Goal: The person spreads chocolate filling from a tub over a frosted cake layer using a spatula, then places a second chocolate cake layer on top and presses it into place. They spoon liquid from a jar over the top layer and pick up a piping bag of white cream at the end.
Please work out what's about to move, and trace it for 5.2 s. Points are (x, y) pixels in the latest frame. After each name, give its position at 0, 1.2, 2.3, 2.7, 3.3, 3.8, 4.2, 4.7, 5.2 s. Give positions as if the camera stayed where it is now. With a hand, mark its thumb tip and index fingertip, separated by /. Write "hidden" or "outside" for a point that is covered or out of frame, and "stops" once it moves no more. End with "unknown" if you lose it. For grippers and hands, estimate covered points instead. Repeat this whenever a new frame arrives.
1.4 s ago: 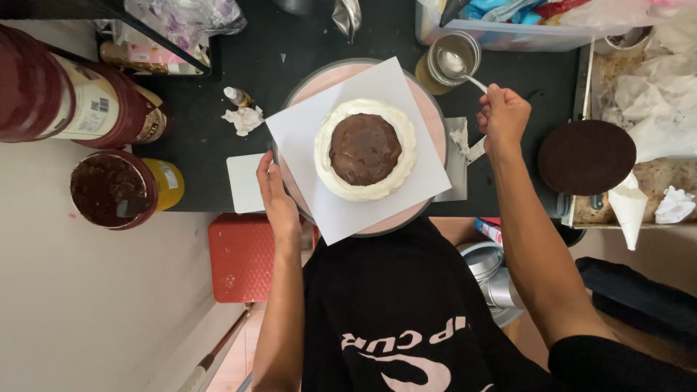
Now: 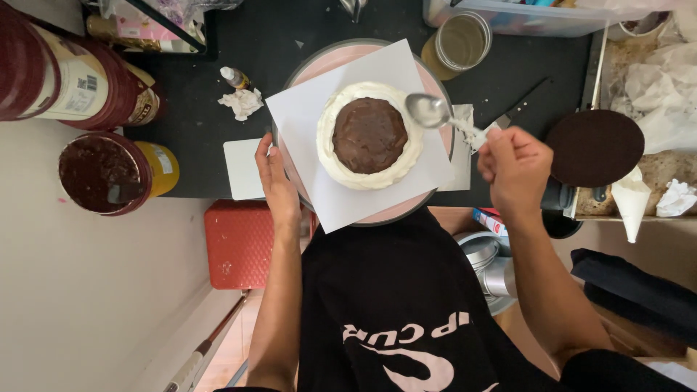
metal spoon: (452, 121) (382, 159) (469, 105) (482, 39) (484, 57) (444, 125) (413, 132) (442, 133) (403, 143)
right hand: (495, 131)/(489, 150) (415, 176)/(417, 183) (520, 102)/(521, 119) (508, 40)/(502, 59) (518, 69)/(511, 90) (490, 132)/(485, 152) (458, 136)/(454, 154) (478, 151)/(481, 162) (432, 159)/(445, 172)

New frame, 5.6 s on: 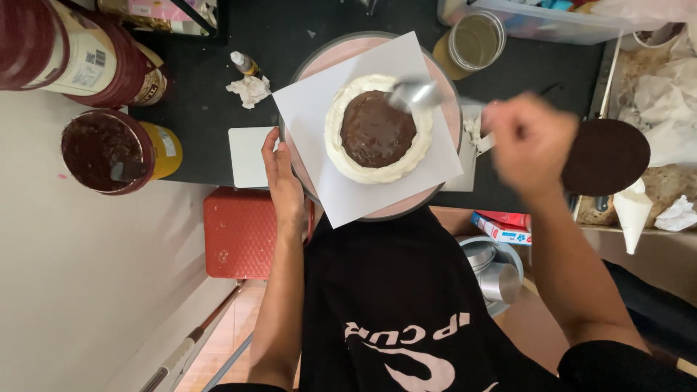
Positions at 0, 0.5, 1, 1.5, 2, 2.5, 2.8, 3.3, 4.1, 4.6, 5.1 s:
metal spoon: (441, 98) (483, 50) (497, 46) (478, 104) (434, 130) (455, 128) (433, 133) (442, 142) (490, 50) (490, 57) (467, 108)
left hand: (279, 144)/(281, 129) (280, 147)/(281, 131) (284, 141)/(283, 129) (285, 143)/(285, 128) (283, 145)/(281, 131) (283, 145)/(280, 130) (285, 144)/(282, 130) (284, 146)/(281, 131) (283, 144)/(283, 129) (277, 142)/(282, 129) (262, 139)/(273, 126)
right hand: (497, 111)/(491, 123) (500, 45)/(499, 63) (530, 58)/(524, 77) (530, 110)/(526, 133) (484, 139)/(479, 158) (508, 145)/(501, 161) (477, 151)/(477, 161) (482, 172)/(485, 179) (513, 48)/(509, 68) (523, 69)/(516, 88) (515, 118)/(508, 138)

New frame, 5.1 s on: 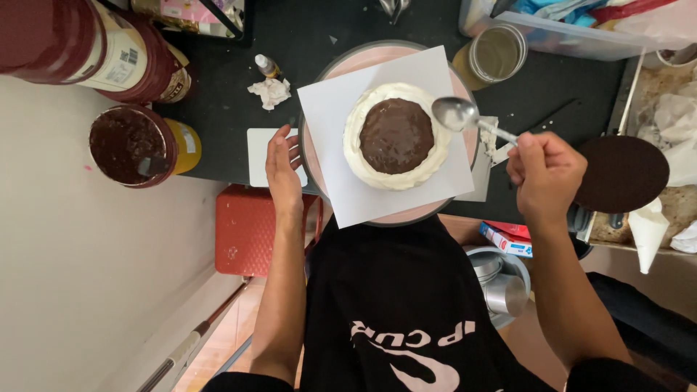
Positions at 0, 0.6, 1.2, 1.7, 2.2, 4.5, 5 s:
metal spoon: (479, 122) (416, 154) (477, 117) (532, 52) hidden hidden hidden
open tub of chocolate filling: (141, 146) (141, 146) (141, 146) (141, 146) (144, 156) (372, 288) (361, 310)
left hand: (277, 137)/(288, 126) (247, 153)/(261, 141) (212, 190)/(211, 182) (214, 176)/(144, 205) (198, 153)/(115, 185) (313, 288)/(341, 269) (290, 299)/(330, 274)
right hand: (526, 136)/(518, 154) (455, 172)/(458, 182) (522, 131)/(517, 149) (563, 48)/(555, 62) (543, 111)/(524, 108) unknown

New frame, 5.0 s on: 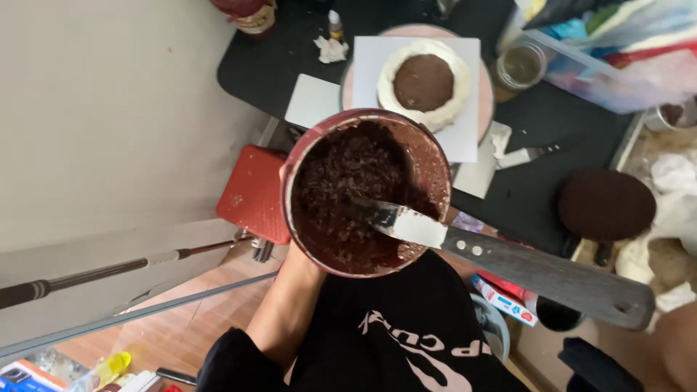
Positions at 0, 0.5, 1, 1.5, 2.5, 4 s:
open tub of chocolate filling: (365, 193) (371, 178) (361, 170) (313, 121) (319, 126) (403, 45)
large black-handled offset spatula: (463, 242) (463, 242) (488, 207) (453, 151) (416, 191) (541, 150)
left hand: (308, 160)/(350, 153) (286, 149)/(335, 136) (270, 150)/(331, 132) (229, 108)/(274, 65) (245, 124)/(283, 55) (337, 33)/outside

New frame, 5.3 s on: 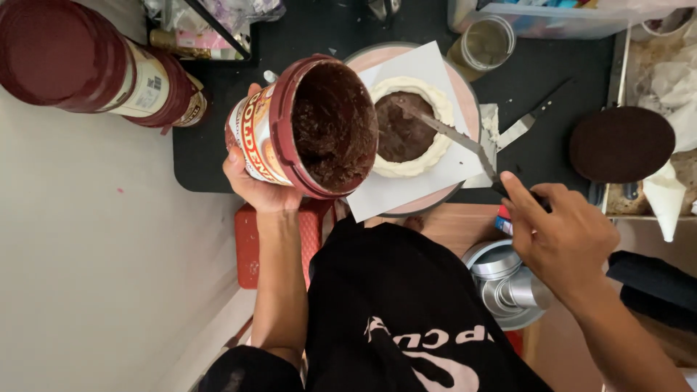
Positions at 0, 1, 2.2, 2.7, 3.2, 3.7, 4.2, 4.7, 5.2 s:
open tub of chocolate filling: (305, 128) (381, 129) (343, 121) (345, 124) (278, 106) (284, 115) (317, 126) (355, 145) (355, 157)
large black-handled offset spatula: (470, 147) (441, 159) (505, 162) (488, 194) (560, 208) (542, 218) (549, 192) (516, 170) (471, 239)
left hand: (231, 148)/(253, 91) (293, 117)/(337, 90) (260, 121)/(299, 86) (267, 123)/(304, 88) (204, 142)/(231, 78) (216, 145)/(236, 89) (235, 136)/(263, 82) (280, 132)/(320, 85) (278, 153)/(311, 94)
right hand: (512, 197)/(502, 172) (480, 203)/(489, 183) (575, 231)/(569, 195) (553, 216)/(530, 206) (606, 241)/(594, 222) (580, 243)/(587, 231) (614, 265)/(610, 233) (592, 255)/(579, 215) (553, 261)/(529, 242)

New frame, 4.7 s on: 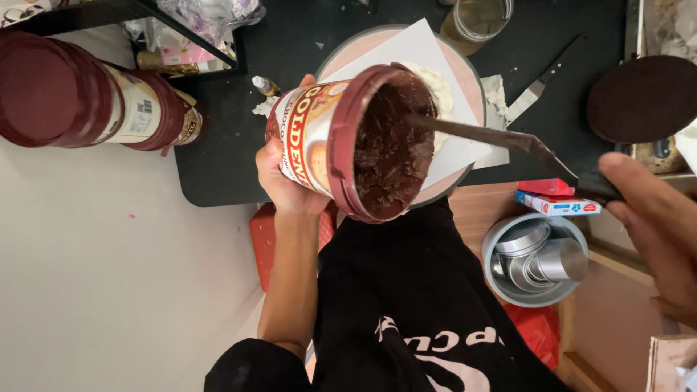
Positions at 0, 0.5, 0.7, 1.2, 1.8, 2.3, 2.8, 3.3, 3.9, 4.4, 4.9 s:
open tub of chocolate filling: (351, 139) (352, 151) (347, 149) (351, 134) (323, 114) (332, 128) (335, 120) (283, 113) (284, 129) (300, 138) (354, 170)
large black-handled offset spatula: (523, 143) (485, 219) (484, 224) (491, 156) (492, 164) (496, 119) (470, 184) (466, 138) (450, 139) (486, 152) (445, 198)
left hand: (272, 137)/(308, 83) (272, 159)/(300, 94) (268, 162)/(293, 94) (265, 129)/(301, 87) (238, 111)/(269, 79) (261, 118)/(283, 59) (262, 107)/(292, 56) (200, 130)/(228, 83) (201, 138)/(230, 98) (216, 136)/(245, 93) (279, 152)/(325, 91)
right hand: (615, 224)/(596, 182) (574, 233)/(547, 216) (568, 228)/(539, 215) (569, 218)/(559, 182) (588, 218)/(559, 185) (577, 175)/(559, 133) (538, 185)/(516, 173) (530, 191)/(521, 165) (515, 184)/(498, 164) (553, 199)/(552, 171) (503, 222)/(472, 181)

